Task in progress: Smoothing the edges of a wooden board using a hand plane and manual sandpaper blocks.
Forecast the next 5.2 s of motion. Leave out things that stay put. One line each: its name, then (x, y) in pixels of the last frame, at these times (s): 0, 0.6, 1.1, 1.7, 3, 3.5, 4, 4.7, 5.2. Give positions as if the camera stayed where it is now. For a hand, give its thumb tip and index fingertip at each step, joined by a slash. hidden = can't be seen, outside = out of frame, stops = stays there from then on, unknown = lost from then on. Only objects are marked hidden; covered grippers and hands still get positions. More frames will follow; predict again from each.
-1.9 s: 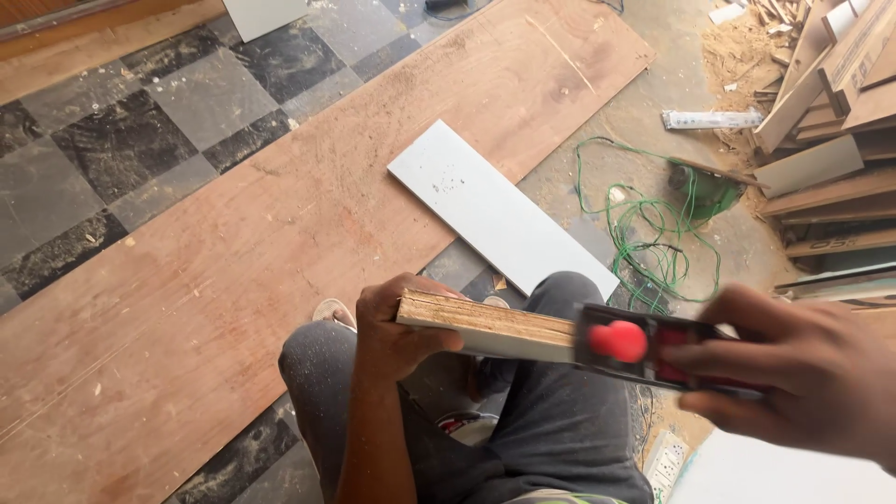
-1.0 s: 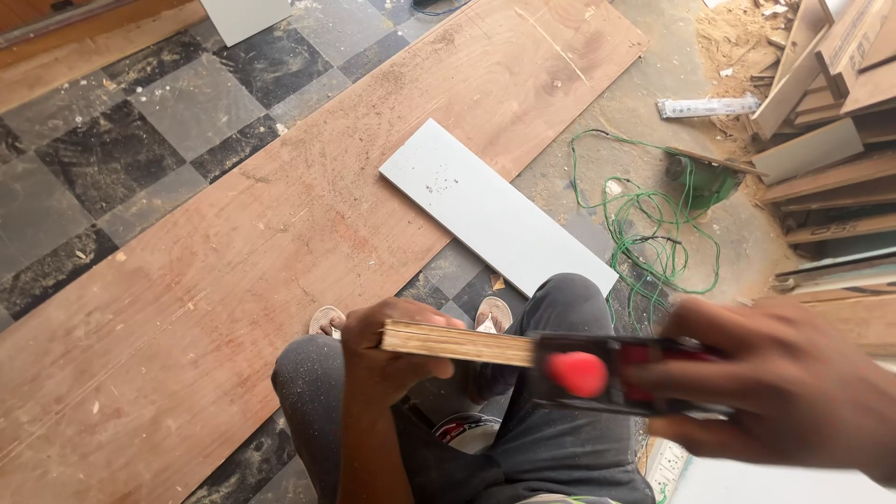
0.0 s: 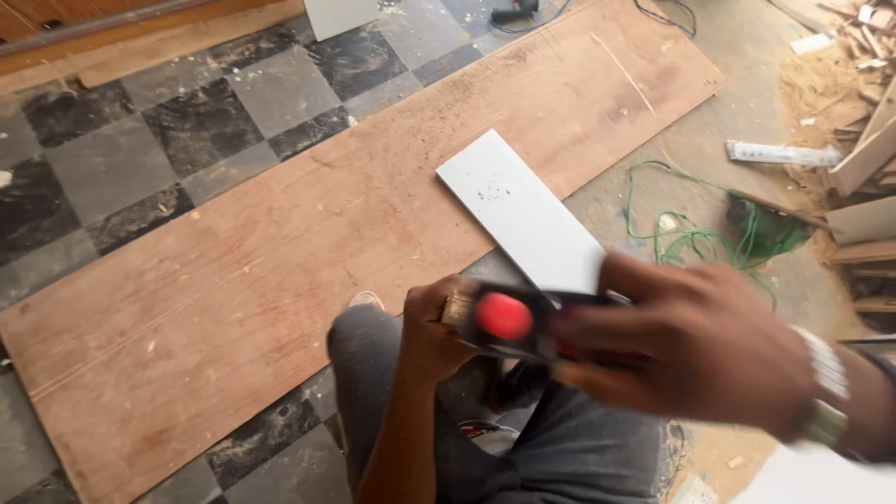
black hand plane with red knob: (553, 328) (589, 326) (458, 285) (479, 294) (396, 333) (608, 332) (418, 324) (757, 277) (603, 268)
white-faced plywood board: (456, 308) (495, 328) (509, 344) hidden hidden (500, 322) (528, 320) (566, 317) (561, 308)
left hand: (504, 338)/(487, 302) (508, 336)/(491, 303) (471, 302)/(451, 265) (501, 329)/(481, 286) (461, 307)/(482, 280) (529, 331)/(505, 316) (501, 340)/(478, 297) (485, 312)/(467, 284) (488, 281)/(437, 254)
right hand: (565, 381)/(559, 337) (592, 393)/(582, 346) (479, 343)/(491, 308) (503, 348)/(506, 310) (428, 379)/(425, 336) (616, 396)/(602, 349) (441, 393)/(452, 341) (811, 282)/(744, 254) (630, 269)/(588, 269)

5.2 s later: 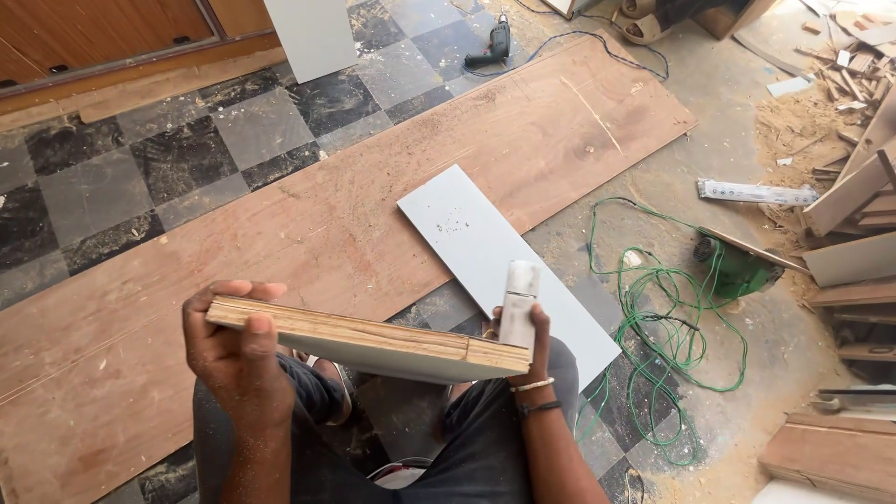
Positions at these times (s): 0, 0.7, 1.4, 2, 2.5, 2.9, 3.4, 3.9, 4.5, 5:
black hand plane with red knob: (519, 305) (510, 303) (507, 302) (509, 304) (509, 309) (533, 306) (632, 371) (621, 403) (209, 321) (589, 405)
white-faced plywood board: (372, 344) (380, 335) (396, 339) (390, 351) (388, 358) (412, 341) (424, 356) (399, 358) (393, 380) (399, 357)
left hand: (267, 315)/(241, 288) (260, 323)/(210, 287) (279, 324)/(227, 289) (473, 382)/(496, 344) (438, 391)/(434, 367) (393, 362)/(388, 341) (349, 358)/(334, 297) (346, 357)/(336, 322) (357, 334)/(333, 307) (356, 352)/(349, 315)
right hand: (543, 307)/(507, 306) (528, 303)/(500, 299) (524, 302)/(495, 302) (530, 296)/(494, 307) (528, 300)/(497, 300) (561, 311)/(521, 302) (648, 418)/(643, 355) (630, 443)/(616, 398) (231, 379)/(256, 341) (605, 453)/(587, 409)

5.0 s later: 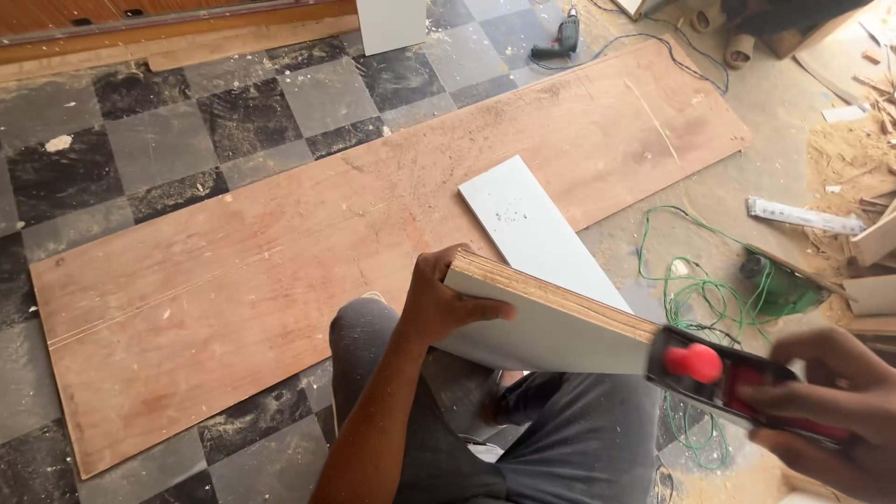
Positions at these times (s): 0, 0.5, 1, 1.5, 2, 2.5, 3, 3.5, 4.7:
black hand plane with red knob: (735, 386) (446, 258) (753, 404) (421, 247) (785, 384) (481, 269) (746, 366) (486, 259) (679, 301)
white-faced plywood board: (550, 322) (540, 343) (553, 328) (544, 339) (560, 312) (551, 349) (546, 305) (535, 341) (554, 304)
left hand: (512, 313)/(493, 277) (491, 298)/(471, 256) (511, 327)/(492, 289) (502, 303)/(488, 260) (523, 310)/(502, 275) (503, 283)/(484, 257) (513, 296)/(492, 266) (460, 236)/(462, 231) (530, 295)/(517, 255)
right hand: (750, 432)/(735, 390) (478, 320)/(473, 284) (765, 455)/(751, 408) (457, 304)/(455, 276) (792, 433)/(779, 392) (517, 321)/(509, 289) (748, 409)/(741, 371) (512, 323)/(506, 286) (687, 356)/(663, 311)

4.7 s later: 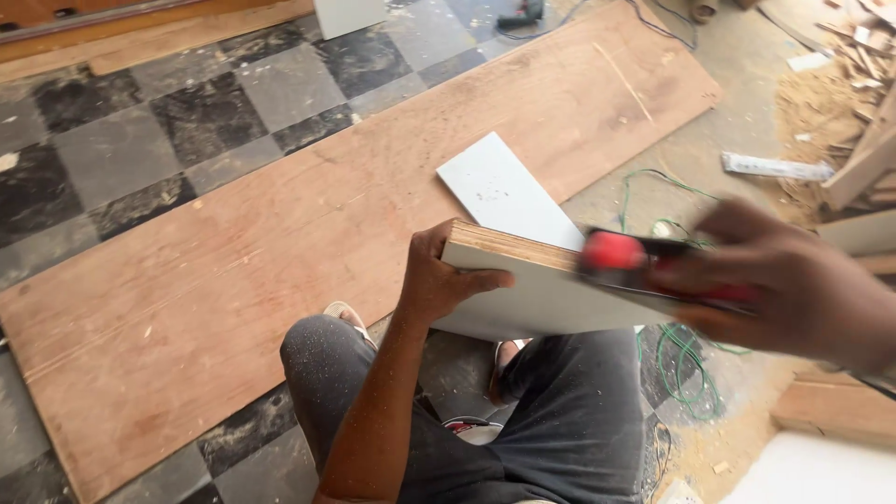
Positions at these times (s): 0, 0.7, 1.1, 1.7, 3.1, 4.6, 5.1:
black hand plane with red knob: (661, 274) (471, 226) (723, 287) (429, 204) (696, 269) (432, 195) (680, 255)
white-faced plywood board: (539, 290) (574, 301) (564, 281) (579, 286) (543, 271) (532, 271) (559, 275)
left hand: (514, 283)/(497, 244) (509, 281)/(484, 219) (519, 266)/(501, 238) (515, 275)/(498, 237) (508, 264)/(487, 234) (498, 245)/(475, 202) (513, 261)/(492, 230)
right hand: (673, 327)/(646, 286) (508, 277)/(494, 252) (733, 329)/(719, 294) (465, 249)/(462, 226) (706, 316)/(686, 282) (471, 240)/(467, 213) (701, 295)/(680, 263)

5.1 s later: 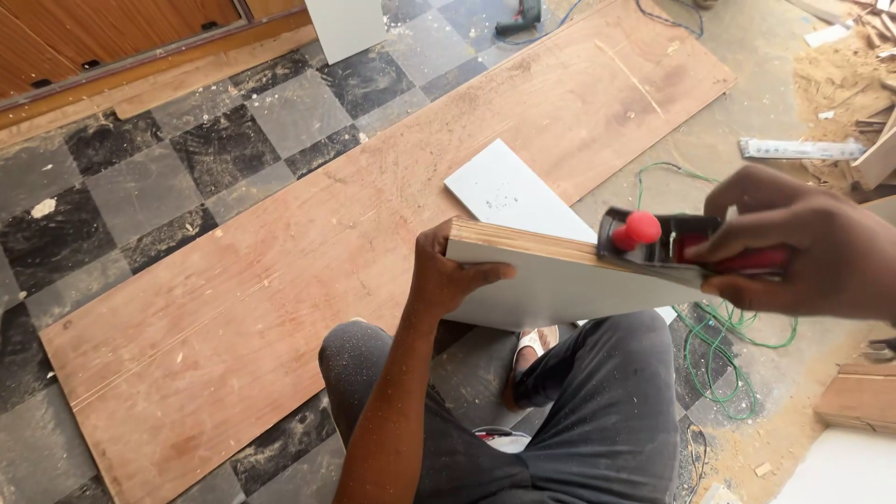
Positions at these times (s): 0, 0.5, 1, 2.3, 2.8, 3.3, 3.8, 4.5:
black hand plane with red knob: (679, 251) (373, 216) (664, 260) (449, 219) (581, 248) (405, 214) (600, 241) (581, 242)
white-faced plywood board: (560, 277) (534, 277) (541, 273) (546, 291) (540, 287) (535, 281) (546, 284) (553, 290)
left hand: (513, 266)/(492, 237) (505, 259)/(479, 210) (518, 257)/(502, 230) (509, 261)/(490, 233) (510, 259)/(491, 228) (504, 260)/(482, 220) (517, 265)/(498, 237) (526, 277)/(505, 251)
right hand: (703, 290)/(679, 258) (407, 246)/(408, 221) (680, 310)/(661, 271) (493, 265)/(473, 228) (598, 300)/(573, 262) (446, 259)/(443, 230) (611, 283)/(587, 245) (598, 283)/(577, 249)

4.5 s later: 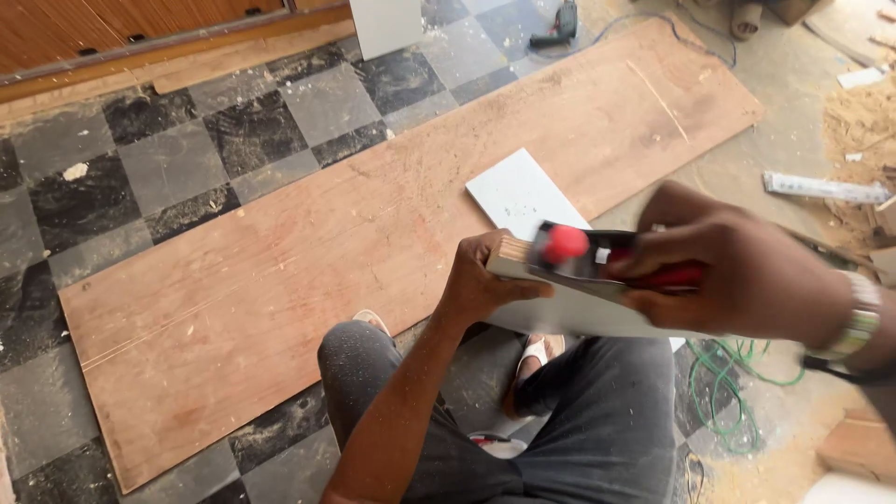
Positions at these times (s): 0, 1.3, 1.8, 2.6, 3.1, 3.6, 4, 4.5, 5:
black hand plane with red knob: (609, 262) (810, 188) (707, 338) (696, 323) (693, 321) (681, 318) (654, 318) stops
white-faced plywood board: (574, 308) (600, 282) (641, 299) (644, 272) (618, 271) (628, 310) (618, 313) (614, 318) (589, 324)
left hand: (549, 292)/(530, 264) (539, 271)/(522, 247) (564, 283)/(530, 214) (638, 264)/(669, 235) (622, 264)/(617, 241) (632, 332)/(616, 301) (646, 364)/(642, 337) (703, 403)/(695, 365) (706, 429)/(708, 374)
right hand: (622, 303)/(603, 268) (798, 237)/(798, 207) (735, 343)/(687, 314) (722, 319)/(678, 305) (722, 318)/(675, 303) (710, 314)/(666, 300) (679, 312)/(639, 308) stops

